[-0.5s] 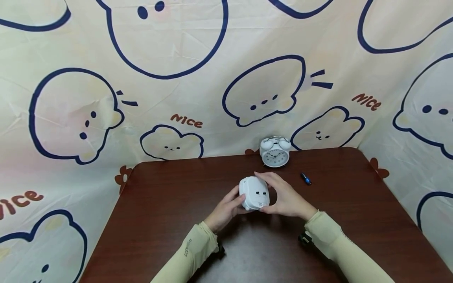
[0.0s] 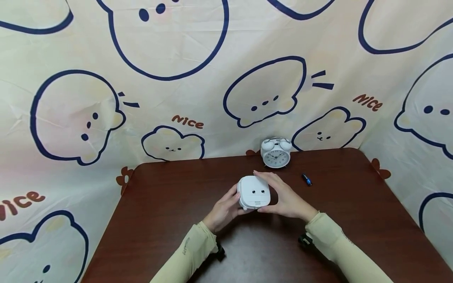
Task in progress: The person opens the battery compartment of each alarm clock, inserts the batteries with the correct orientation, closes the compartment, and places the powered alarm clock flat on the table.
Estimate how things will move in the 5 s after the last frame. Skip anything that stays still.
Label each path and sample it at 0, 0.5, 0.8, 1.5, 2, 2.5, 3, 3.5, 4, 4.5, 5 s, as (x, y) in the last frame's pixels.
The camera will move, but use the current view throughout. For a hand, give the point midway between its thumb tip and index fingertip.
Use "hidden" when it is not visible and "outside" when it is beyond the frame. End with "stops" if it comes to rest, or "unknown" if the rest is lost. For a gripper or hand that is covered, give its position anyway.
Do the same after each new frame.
white battery cover: (258, 201) (254, 199) (254, 200) (254, 200) (251, 198) (248, 197) (248, 197) (248, 194) stops
right hand: (251, 191) (251, 189) (252, 188) (251, 189) (250, 191) (248, 201) (250, 199) (251, 196) (252, 193) (252, 191) (251, 189)

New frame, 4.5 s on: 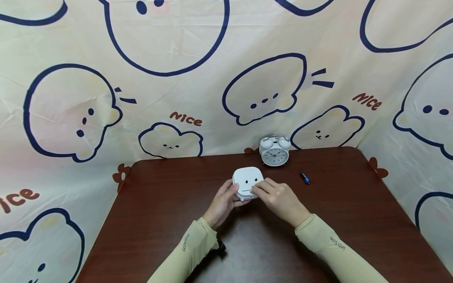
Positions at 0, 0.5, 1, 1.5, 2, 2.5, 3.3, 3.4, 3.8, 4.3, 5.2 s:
white battery cover: (247, 189) (249, 191) (249, 191) (250, 191) (253, 190) (256, 189) (257, 190) (257, 189) (261, 187) (263, 185) (264, 182)
right hand: (251, 189) (249, 188) (250, 191) (252, 190) (255, 189) (257, 192) (259, 192) stops

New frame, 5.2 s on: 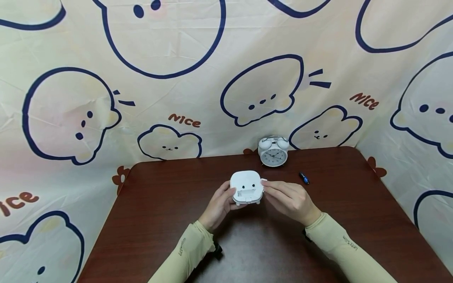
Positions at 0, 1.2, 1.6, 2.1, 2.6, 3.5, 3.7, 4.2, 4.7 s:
white battery cover: (263, 182) (266, 177) (266, 177) (267, 176) (268, 175) (272, 188) (272, 190) stops
right hand: (259, 191) (265, 179) (265, 178) (265, 177) (267, 177) (268, 186) (268, 188) (270, 191) (271, 192)

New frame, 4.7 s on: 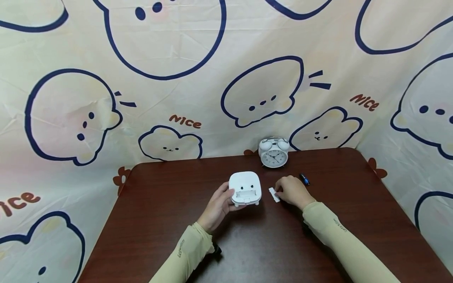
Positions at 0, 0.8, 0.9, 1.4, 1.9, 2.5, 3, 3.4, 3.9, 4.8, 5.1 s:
blue and black battery: (304, 179) (304, 179) (304, 179) (304, 179) (302, 177) (301, 175) (297, 167) (291, 162) (281, 164) (278, 165) (278, 168)
right hand: (271, 193) (274, 185) (278, 180) (297, 173) (299, 176) (298, 175) (292, 169) (283, 163) (274, 167) stops

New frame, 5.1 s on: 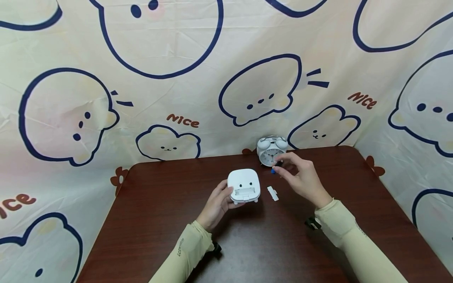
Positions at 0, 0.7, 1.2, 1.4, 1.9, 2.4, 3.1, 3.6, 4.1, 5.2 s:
blue and black battery: (276, 167) (277, 162) (278, 165) (277, 167) (275, 169) (274, 172) (274, 173) (274, 172) (273, 173) (263, 180)
right hand: (271, 166) (271, 161) (271, 167) (270, 169) (269, 171) (269, 174) (268, 175) (269, 174) (268, 170) (262, 182)

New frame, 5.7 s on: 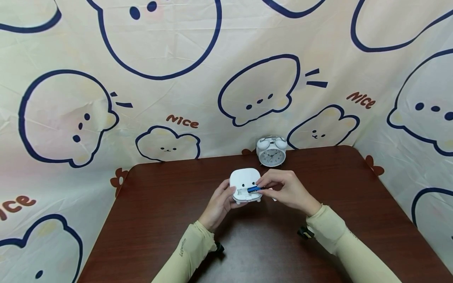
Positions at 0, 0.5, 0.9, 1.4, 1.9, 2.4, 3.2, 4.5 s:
blue and black battery: (256, 189) (253, 191) (249, 193) (247, 192) (244, 193) (238, 193) (242, 193) (246, 194)
right hand: (254, 191) (253, 194) (252, 194) (253, 195) (250, 200) (244, 199) (248, 198) (251, 186)

